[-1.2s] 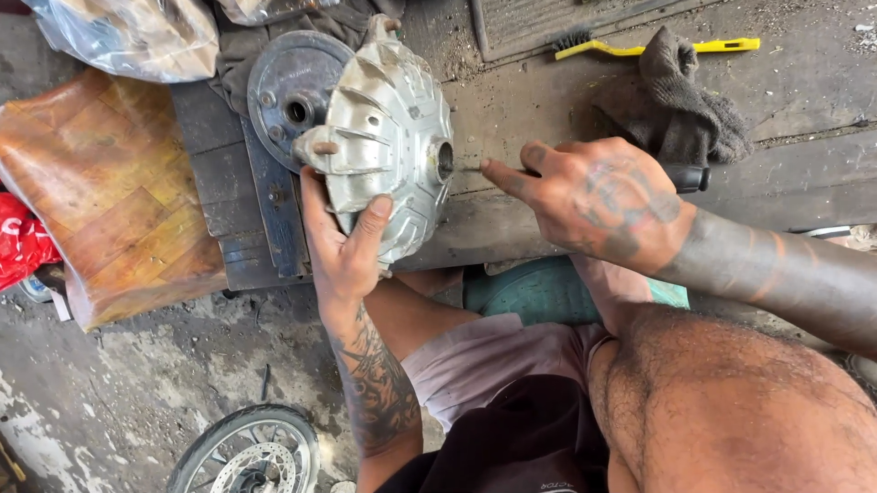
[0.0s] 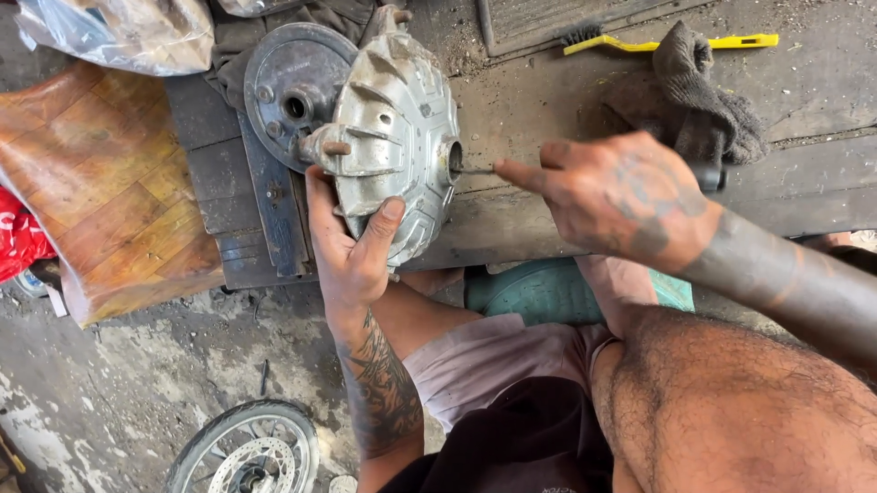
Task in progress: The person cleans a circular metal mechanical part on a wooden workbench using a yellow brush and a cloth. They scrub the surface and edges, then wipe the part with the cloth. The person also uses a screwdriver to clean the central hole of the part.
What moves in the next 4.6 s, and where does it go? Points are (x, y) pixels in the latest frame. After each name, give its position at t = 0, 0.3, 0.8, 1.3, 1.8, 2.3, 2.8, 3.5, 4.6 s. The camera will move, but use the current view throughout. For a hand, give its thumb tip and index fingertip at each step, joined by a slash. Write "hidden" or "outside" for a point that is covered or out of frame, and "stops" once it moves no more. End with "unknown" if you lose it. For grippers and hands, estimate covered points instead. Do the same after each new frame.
silver finned metal wheel hub: (393, 144) (402, 141) (399, 145) (392, 148) (377, 148) (372, 147) (381, 155) stops
black-handled screwdriver: (702, 178) (721, 177) (713, 187) (706, 166) (677, 163) (678, 132) (665, 133) (688, 115) (686, 166)
left hand: (391, 199)/(337, 147) (411, 203)/(360, 159) (407, 203)/(364, 166) (398, 204)/(359, 167) (368, 198)/(314, 147) (383, 192)/(346, 159) (382, 191)/(348, 163) (373, 193)/(345, 161) (373, 193)/(339, 149)
right hand: (554, 176)/(499, 150) (568, 175)/(511, 153) (554, 185)/(503, 163) (552, 173)/(508, 153) (547, 179)/(477, 162) (553, 149)/(508, 141) (536, 141)/(490, 138) (542, 140)/(517, 141) (538, 152)/(502, 135)

